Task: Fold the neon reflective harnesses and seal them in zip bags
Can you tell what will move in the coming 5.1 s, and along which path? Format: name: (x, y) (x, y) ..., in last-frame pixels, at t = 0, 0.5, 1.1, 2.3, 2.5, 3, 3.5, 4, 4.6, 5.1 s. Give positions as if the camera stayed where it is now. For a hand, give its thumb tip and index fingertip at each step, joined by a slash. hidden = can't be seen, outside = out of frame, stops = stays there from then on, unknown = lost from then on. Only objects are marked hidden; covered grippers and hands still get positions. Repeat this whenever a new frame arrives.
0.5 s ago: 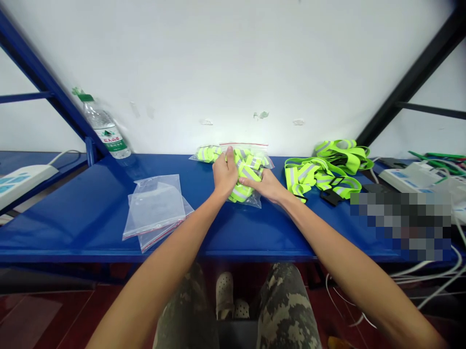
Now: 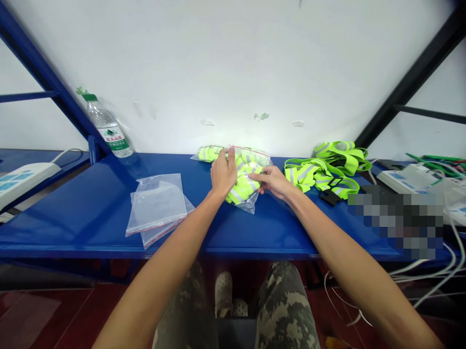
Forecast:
zip bag with folded neon harness: (245, 178) (248, 153) (248, 150) (249, 149) (249, 149) (249, 149) (249, 149) (249, 149) (249, 149) hidden
neon reflective harness with black buckle: (319, 180) (319, 180) (319, 180) (311, 177) (305, 177) (294, 176) (272, 180) (270, 184) (276, 173) (275, 159)
left hand: (233, 149)/(232, 155) (238, 162)/(234, 155) (235, 151)/(237, 148) (273, 174)/(270, 166) (275, 181)/(269, 164) (256, 175)/(261, 165) (246, 162)/(243, 148) (259, 168)/(255, 157) (247, 163)/(250, 150) (253, 133)/(250, 127)
right hand: (248, 176)/(252, 178) (259, 151)/(259, 152) (253, 162)/(253, 158) (274, 169)/(273, 170) (271, 167)/(272, 168) (268, 167)/(267, 167) (266, 179)/(264, 166) (270, 166)/(269, 164) (302, 149)/(307, 143) (312, 133)/(310, 127)

